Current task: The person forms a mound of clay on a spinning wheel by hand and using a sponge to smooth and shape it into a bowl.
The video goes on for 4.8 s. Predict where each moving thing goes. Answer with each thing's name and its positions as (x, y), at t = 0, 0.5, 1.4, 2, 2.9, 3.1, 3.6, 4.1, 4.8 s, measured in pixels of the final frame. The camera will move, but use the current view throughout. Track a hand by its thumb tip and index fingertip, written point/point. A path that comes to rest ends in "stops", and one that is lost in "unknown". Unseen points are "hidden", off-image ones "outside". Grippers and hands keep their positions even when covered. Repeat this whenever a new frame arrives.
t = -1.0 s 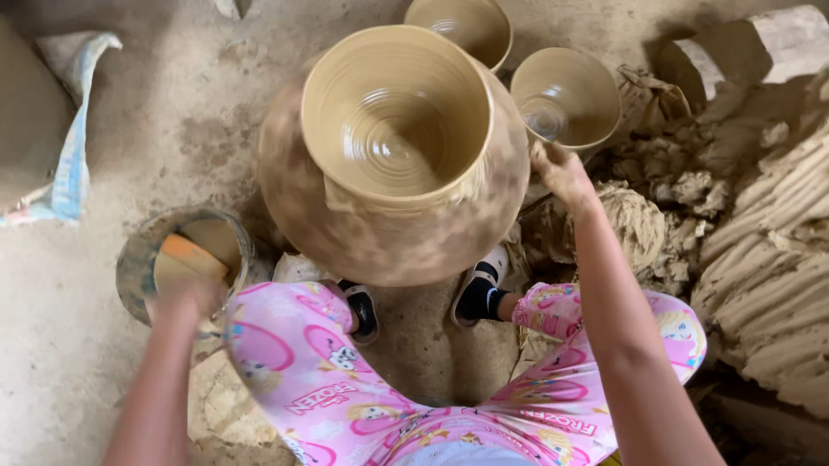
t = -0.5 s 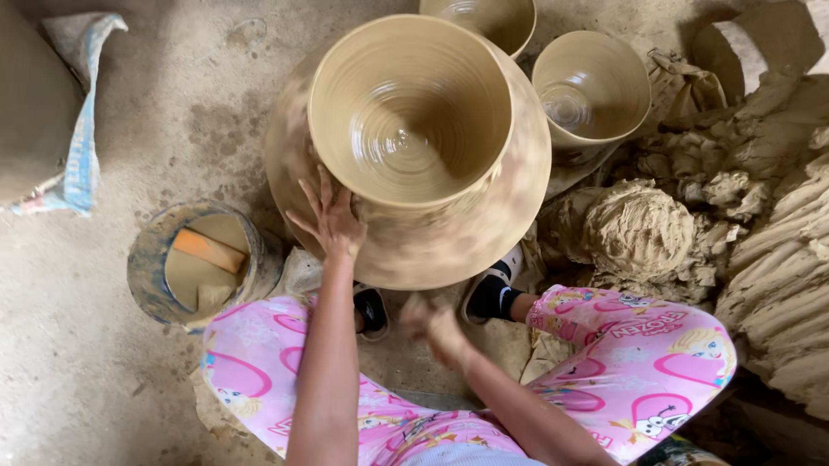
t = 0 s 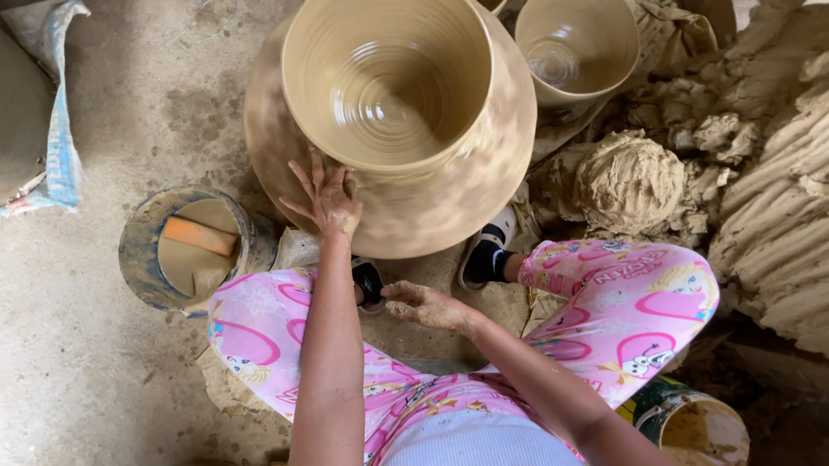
orange rectangular smoothing tool: (199, 236) (199, 236) (200, 242) (224, 261) (53, 270) (249, 130) (346, 151) (379, 156) (382, 158)
large wet clay bowl: (387, 78) (387, 78) (387, 78) (387, 78) (387, 78) (387, 78) (415, 70) (422, 65) (423, 68)
left hand: (350, 180)/(350, 166) (232, 163)/(227, 175) (184, 215)/(167, 221) (248, 264)/(227, 274) (126, 229)/(101, 229) (274, 147)/(270, 151) (354, 172)/(359, 162) (411, 178)/(367, 173) (417, 181)/(370, 174)
right hand: (392, 311)/(383, 293) (414, 320)/(403, 297) (568, 93)/(571, 92) (476, 233)/(477, 230) (403, 297)/(404, 271) (423, 231)/(408, 210) (356, 109)/(372, 104) (365, 129)/(386, 121) (362, 138)/(385, 127)

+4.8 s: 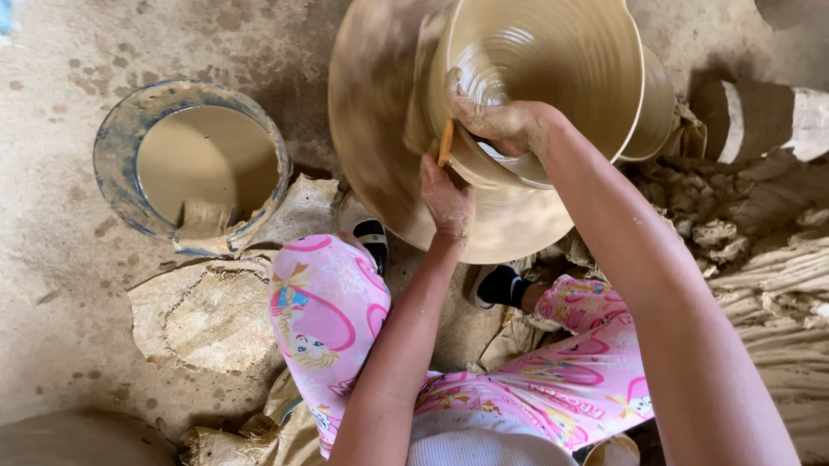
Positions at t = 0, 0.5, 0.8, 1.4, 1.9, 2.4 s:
orange rectangular smoothing tool: (446, 142) (438, 143) (438, 146) (430, 149) (431, 133) (118, 77)
large wet clay bowl: (539, 83) (534, 88) (536, 96) (530, 104) (530, 95) (492, 73)
left hand: (468, 182)/(428, 153) (455, 177)/(430, 150) (458, 182)/(427, 151) (452, 182)/(418, 150) (444, 153)/(430, 137) (134, 129)/(108, 110)
right hand: (456, 118)/(465, 115) (451, 122)/(459, 113) (448, 123)/(454, 111) (450, 130)/(459, 114) (488, 113)/(492, 88) (686, 151)/(634, 148)

